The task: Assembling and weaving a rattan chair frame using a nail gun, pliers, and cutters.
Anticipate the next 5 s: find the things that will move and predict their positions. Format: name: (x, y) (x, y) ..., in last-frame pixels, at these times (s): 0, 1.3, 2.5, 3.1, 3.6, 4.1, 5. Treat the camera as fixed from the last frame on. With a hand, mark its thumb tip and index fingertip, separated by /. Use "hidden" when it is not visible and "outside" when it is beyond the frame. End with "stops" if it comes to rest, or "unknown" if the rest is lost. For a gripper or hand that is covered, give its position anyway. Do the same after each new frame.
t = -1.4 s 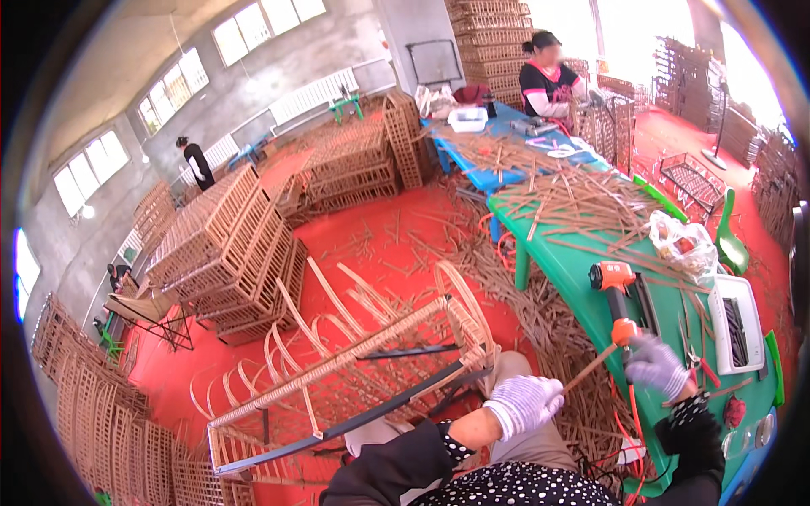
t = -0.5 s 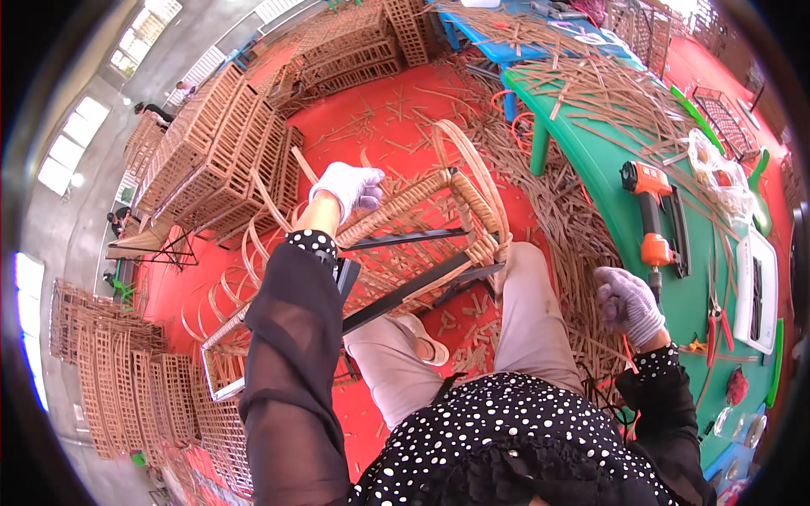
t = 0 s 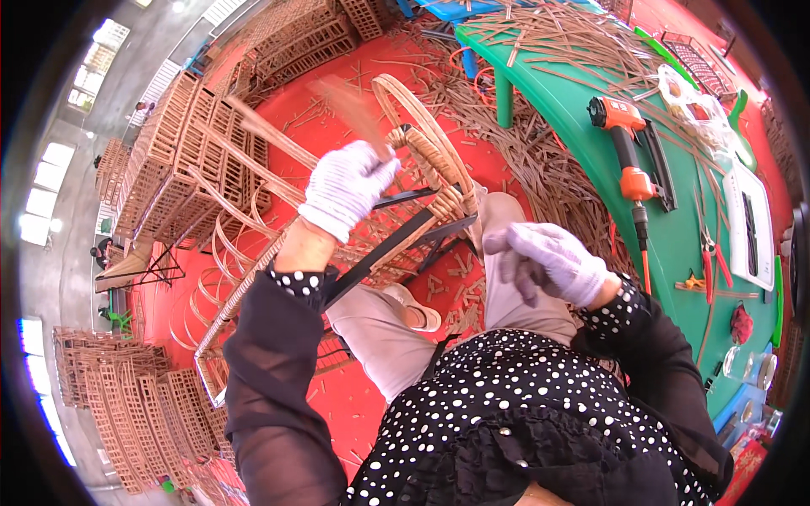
rattan chair frame: (361, 234) (347, 256) (343, 256) (341, 249) (342, 245) (335, 257) (335, 249)
left hand: (388, 166)/(383, 157) (405, 226)/(408, 224) (453, 276)/(458, 262) (450, 226)/(422, 184) (456, 220)/(431, 187) (431, 201)/(415, 197) (422, 203)/(424, 205)
right hand: (515, 223)/(492, 247) (495, 277)/(483, 257) (457, 238)/(453, 215) (434, 276)/(439, 270) (457, 279)/(461, 277) (463, 296)/(466, 306) (436, 238)/(449, 239)

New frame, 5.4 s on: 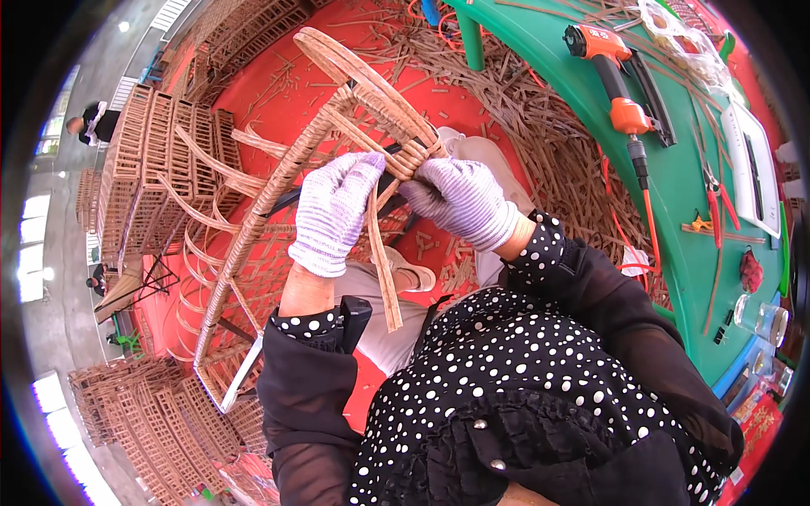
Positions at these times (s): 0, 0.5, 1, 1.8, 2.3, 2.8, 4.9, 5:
rattan chair frame: (291, 228) (296, 229) (284, 242) (289, 254) (294, 255) (313, 230) (324, 228) (325, 227)
left hand: (375, 163)/(380, 158) (386, 197)/(381, 165) (346, 160)/(366, 158) (440, 236)/(445, 210) (438, 237)/(433, 215) (395, 174)/(400, 168) stops
right hand: (405, 190)/(420, 186) (407, 180)/(408, 184) (412, 166)/(402, 172) (407, 178)/(394, 155) (412, 173)/(400, 155) (397, 170)/(393, 155) stops

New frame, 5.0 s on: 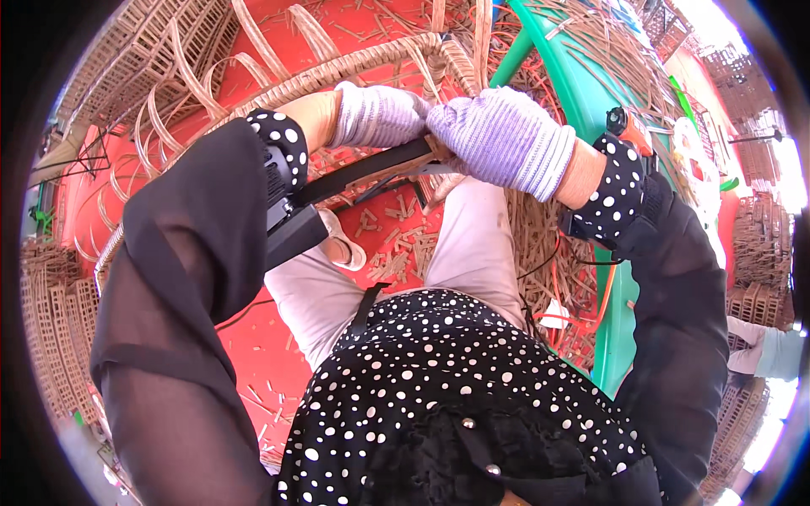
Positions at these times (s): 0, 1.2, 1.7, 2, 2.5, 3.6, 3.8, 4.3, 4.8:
rattan chair frame: (323, 158) (286, 147) (294, 145) (289, 142) (279, 147) (295, 147) (297, 149) (290, 153) (281, 147)
left hand: (426, 140)/(429, 139) (429, 155)/(403, 131) (448, 159)/(418, 129) (424, 149)/(415, 130) (411, 131)/(406, 122) (428, 165)/(427, 136) (433, 160)/(425, 128) (424, 171)/(427, 141) (402, 149)/(403, 136)
right hand: (444, 138)/(443, 121) (446, 152)/(442, 123) (449, 155)/(443, 122) (446, 152)/(443, 120) (427, 158)/(437, 126) (446, 153)/(429, 117) (453, 155)/(435, 120) (438, 159)/(436, 127) (437, 163)/(435, 128)

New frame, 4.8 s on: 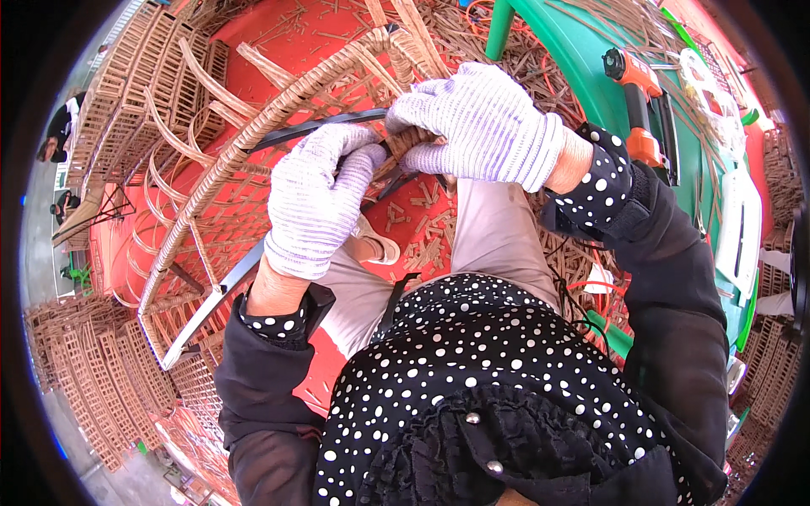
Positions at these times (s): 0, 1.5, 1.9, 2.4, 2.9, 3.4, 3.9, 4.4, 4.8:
rattan chair frame: (259, 183) (308, 143) (289, 162) (278, 179) (279, 181) (278, 183) (264, 187) (266, 195) (267, 196)
orange nail gun: (639, 108) (640, 100) (662, 103) hidden hidden hidden hidden hidden hidden
left hand: (373, 154)/(370, 141) (379, 186)/(379, 167) (389, 185)/(389, 167) (394, 183)/(395, 165) (396, 183)/(394, 163) (400, 184)/(396, 166) (374, 181)/(366, 147) (378, 165)/(362, 98) (379, 163)/(379, 120)
right hand: (414, 158)/(406, 122) (620, 104)/(642, 90) (652, 108)/(654, 99) unknown

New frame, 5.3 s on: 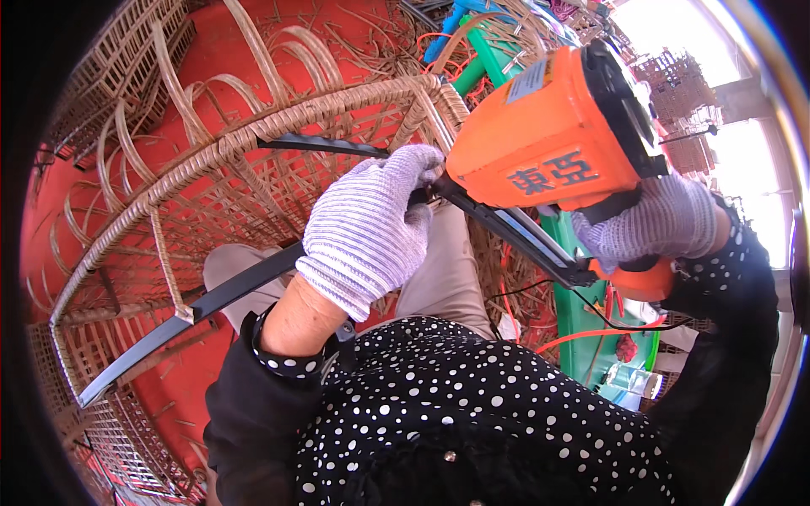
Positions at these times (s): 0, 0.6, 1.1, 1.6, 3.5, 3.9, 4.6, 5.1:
rattan chair frame: (266, 209) (289, 205) (301, 191) (267, 188) (280, 171) (391, 181) (385, 186) (404, 193)
orange nail gun: hidden (596, 226) (571, 185) stops
left hand: (418, 208)/(428, 161) (397, 191)/(403, 165) (404, 179)/(392, 145) (404, 154)/(395, 126) (420, 184)/(415, 184) (386, 177)/(376, 181) (380, 182)/(378, 177) (355, 161)/(352, 163)

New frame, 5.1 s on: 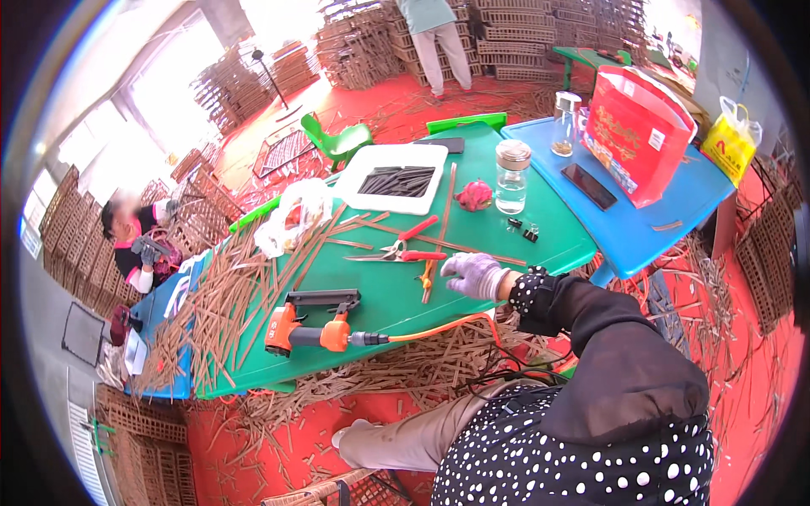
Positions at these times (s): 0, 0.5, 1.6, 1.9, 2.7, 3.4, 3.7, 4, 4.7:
rattan chair frame: (342, 491) (330, 501) hidden hidden hidden hidden hidden (320, 493) outside
red gift bag: (637, 133) (637, 133) (637, 133) (637, 133) (656, 137) stops
left hand: outside outside (320, 463)/(319, 461) (325, 455)/(323, 451) (322, 412)/(321, 412) (309, 450)/(309, 449) (309, 472)/(310, 470) outside/(312, 505) outside
right hand: (450, 285)/(444, 276) (459, 297)/(455, 290) (580, 238)/(580, 237) (589, 227)/(591, 223) (624, 181)/(637, 169) (534, 120)/(533, 111) (425, 198)/(420, 184) (402, 211)/(413, 202) (445, 179)/(447, 177)

